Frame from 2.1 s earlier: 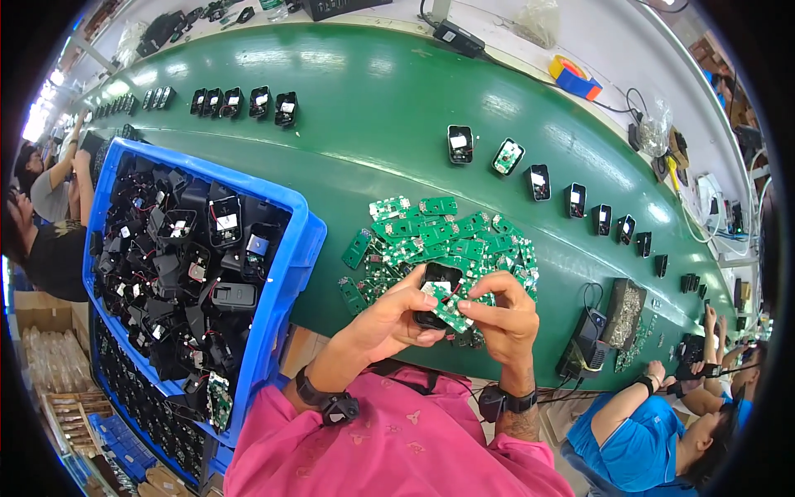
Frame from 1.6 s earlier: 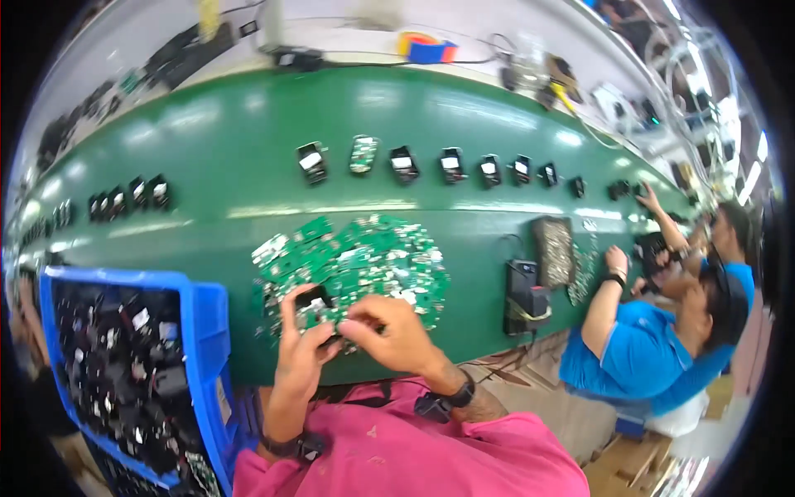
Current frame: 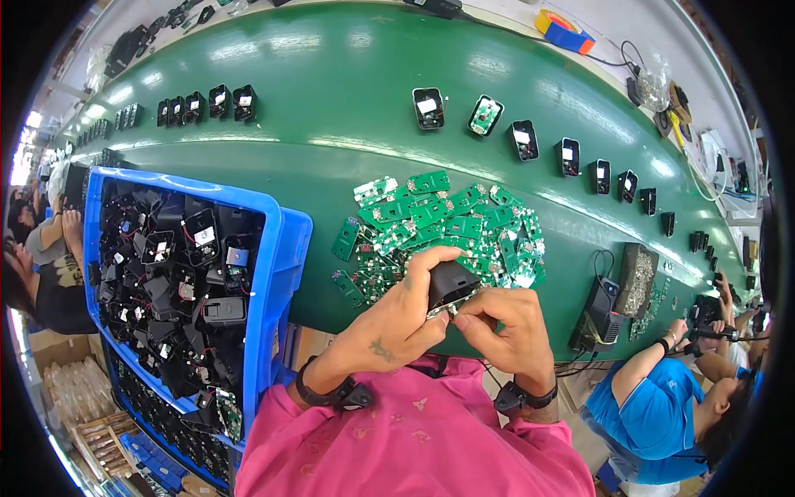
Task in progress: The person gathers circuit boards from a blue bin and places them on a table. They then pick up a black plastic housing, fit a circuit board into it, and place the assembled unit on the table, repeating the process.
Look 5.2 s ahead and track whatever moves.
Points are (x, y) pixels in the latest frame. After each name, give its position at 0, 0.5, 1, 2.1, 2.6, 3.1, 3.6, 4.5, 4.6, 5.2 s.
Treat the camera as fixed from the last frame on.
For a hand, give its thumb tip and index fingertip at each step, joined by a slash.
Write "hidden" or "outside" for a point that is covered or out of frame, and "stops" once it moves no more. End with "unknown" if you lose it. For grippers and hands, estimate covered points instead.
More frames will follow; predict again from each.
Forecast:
black plastic housing: (451, 285) (422, 265) (394, 288) (458, 266) (454, 260) (458, 273) (452, 276) (428, 266) (427, 264) (330, 166)
green circuit board: (455, 304) (432, 290) (416, 301) (463, 272) (461, 276) (459, 277) (452, 274) (425, 271) (424, 269) (332, 165)
left hand: (443, 312)/(444, 245) (450, 295)/(443, 234) (451, 280)/(454, 226) (435, 293)/(443, 234) (440, 290)/(444, 224) (427, 278)/(441, 230) (433, 272)/(440, 237) (423, 269)/(430, 240) (422, 267)/(429, 237) (367, 238)/(357, 212)
right hand: (461, 321)/(466, 320) (466, 292)/(468, 290) (459, 273)/(464, 278) (459, 269)/(467, 282) (462, 276)/(463, 292) (459, 269)/(466, 282) (452, 263)/(459, 244) (441, 260)/(440, 230) (440, 257)/(439, 228) (379, 190)/(359, 137)

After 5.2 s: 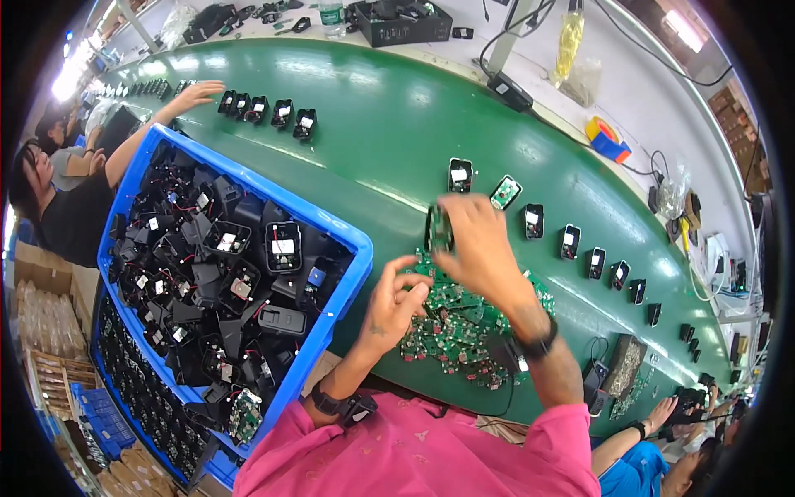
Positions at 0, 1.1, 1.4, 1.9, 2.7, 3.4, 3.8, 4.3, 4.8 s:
black plastic housing: (439, 229) (402, 154) stops
green circuit board: (441, 229) (402, 153) stops
black plastic housing: (460, 176) (433, 328) (418, 305) (453, 295) (470, 289) (480, 307) (477, 306) (477, 307) (483, 320)
green circuit board: hidden hidden (495, 261) (515, 290) (514, 322) (479, 327) (483, 329) (485, 336) (484, 344)
left hand: (426, 290)/(417, 266) (430, 320)/(431, 302) (419, 312)/(418, 288) (465, 321)/(457, 275) (481, 313)/(469, 274) (476, 337)/(482, 285) (473, 331)/(473, 285) (476, 339)/(471, 277) (476, 352)/(482, 292)
right hand: (442, 253)/(441, 204) (457, 335)/(451, 302) (491, 269)/(495, 251) (520, 281)/(514, 309) (519, 312)/(510, 345) (507, 318)/(512, 317) (495, 334)/(487, 330) (496, 341)/(496, 338) (490, 356)/(494, 354)

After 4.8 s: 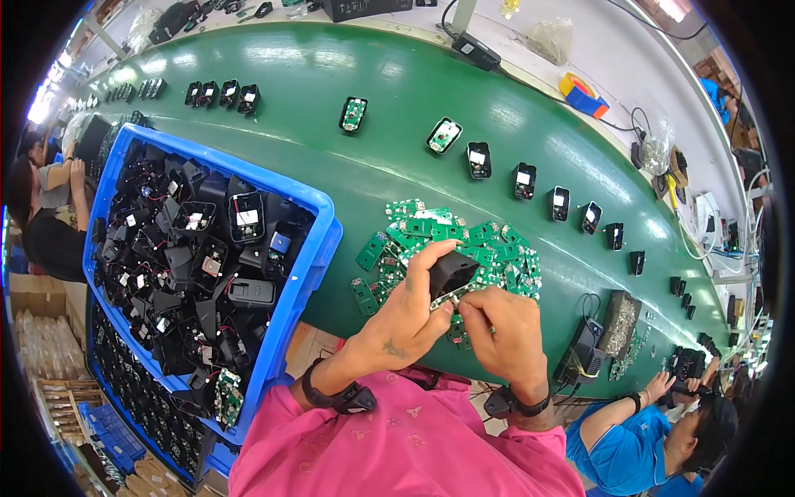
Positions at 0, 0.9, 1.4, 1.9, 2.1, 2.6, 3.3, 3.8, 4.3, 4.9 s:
black plastic housing: (452, 273) (422, 308) (426, 316) (465, 277) (459, 283) (458, 276) (377, 113) (366, 107) stops
green circuit board: (452, 297) (440, 318) (445, 317) (460, 282) (459, 283) (458, 273) (377, 112) (366, 106) stops
black housing with circuit board: (443, 135) (443, 135) (443, 135) (443, 135) (443, 135) (443, 135) (443, 135) (416, 119) (409, 123) (409, 123)
black plastic housing: (479, 160) (479, 160) (479, 160) (479, 160) (479, 160) (479, 160) (479, 160) (479, 160) (457, 147) (366, 289)
left hand: (446, 306)/(445, 243) (454, 316)/(468, 258) (455, 298)/(474, 260) (433, 298)/(447, 254) (436, 290)/(442, 254) (435, 287)/(439, 257) (388, 282)/(383, 262) (377, 285)/(374, 268) (393, 284)/(392, 264) (376, 289)/(376, 262)
right hand: (462, 310)/(465, 307) (476, 295)/(481, 304) (477, 291)/(480, 312) (456, 288)/(468, 306) (459, 288)/(468, 302) (454, 277)/(450, 249) (383, 144)/(390, 113) (408, 147)/(419, 118) (467, 184)/(461, 142) (415, 213)/(428, 198)

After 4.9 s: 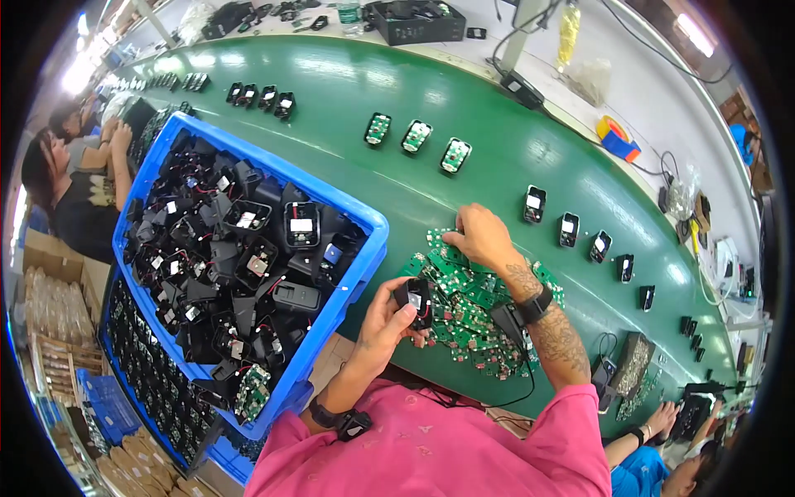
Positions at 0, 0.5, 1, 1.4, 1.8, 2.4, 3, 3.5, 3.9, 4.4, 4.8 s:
black plastic housing: (414, 302) (429, 290) (507, 310) (490, 297) (493, 296) (491, 294) (490, 306) (489, 315) (498, 318) (505, 337) (504, 340)
green circuit board: hidden (489, 250) (519, 322) (500, 320) (501, 320) (495, 323) (484, 318) (482, 331) (496, 333) (501, 348) (500, 351)
left hand: (410, 306)/(411, 282) (436, 299)/(431, 270) (493, 332)/(496, 286) (485, 322)/(473, 269) (484, 320)/(476, 270) (483, 316)/(476, 268) (484, 332)/(482, 275) (476, 334)/(483, 280) (482, 340)/(496, 287) (487, 355)/(517, 300) (489, 359)/(517, 304)
right hand: (450, 238)/(464, 225) (488, 250)/(492, 259) (528, 317)/(511, 347) (506, 328)/(493, 337) (513, 334)/(504, 344) (501, 336)/(491, 344) (486, 329)/(476, 341) (494, 335)/(489, 328) (503, 339)/(501, 338) (506, 361)/(512, 361) (506, 364)/(512, 364)

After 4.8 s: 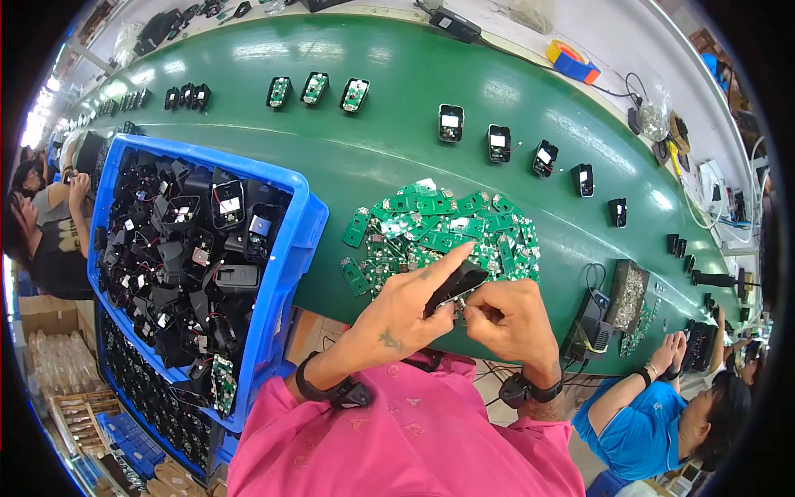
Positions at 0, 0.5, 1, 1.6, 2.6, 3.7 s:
black plastic housing: (457, 285) (454, 270) (476, 267) (497, 265) (482, 262) (376, 95)
green circuit board: (462, 298) (460, 277) (484, 273) (502, 291) (481, 262) (376, 94)
black plastic housing: (450, 123) (450, 123) (450, 123) (450, 123) (450, 123) (434, 117)
left hand: (448, 309)/(467, 241) (438, 289)/(455, 232) (452, 300)/(455, 242) (447, 277)/(441, 235) (450, 272)/(461, 244) (376, 259)/(379, 242)
right hand: (471, 312)/(477, 311) (454, 294)/(458, 295) (471, 279)/(468, 284) (450, 293)/(450, 300) (468, 266)/(474, 237) (444, 146)/(444, 109)

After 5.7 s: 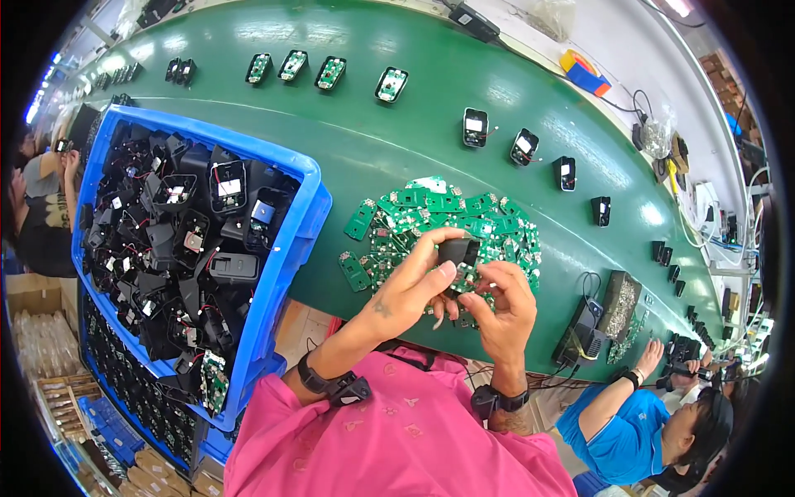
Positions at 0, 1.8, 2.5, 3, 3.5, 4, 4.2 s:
black plastic housing: (458, 255) (481, 291) (472, 270) (469, 263) (490, 260) (495, 271) (490, 272)
green circuit board: (465, 280) (469, 308) (461, 286) (456, 274) (461, 271) (479, 279) (478, 277)
left hand: (456, 271)/(454, 234) (459, 317)/(479, 262) (452, 294)/(465, 246) (459, 292)/(465, 245) (467, 277)/(471, 239) (460, 278)/(489, 245) (458, 287)/(484, 247)
right hand: (464, 297)/(481, 268) (473, 322)/(476, 321) (475, 291)/(477, 289) (467, 289)/(466, 279) (465, 284)/(465, 296) (483, 289)/(484, 302) (485, 284)/(485, 293)

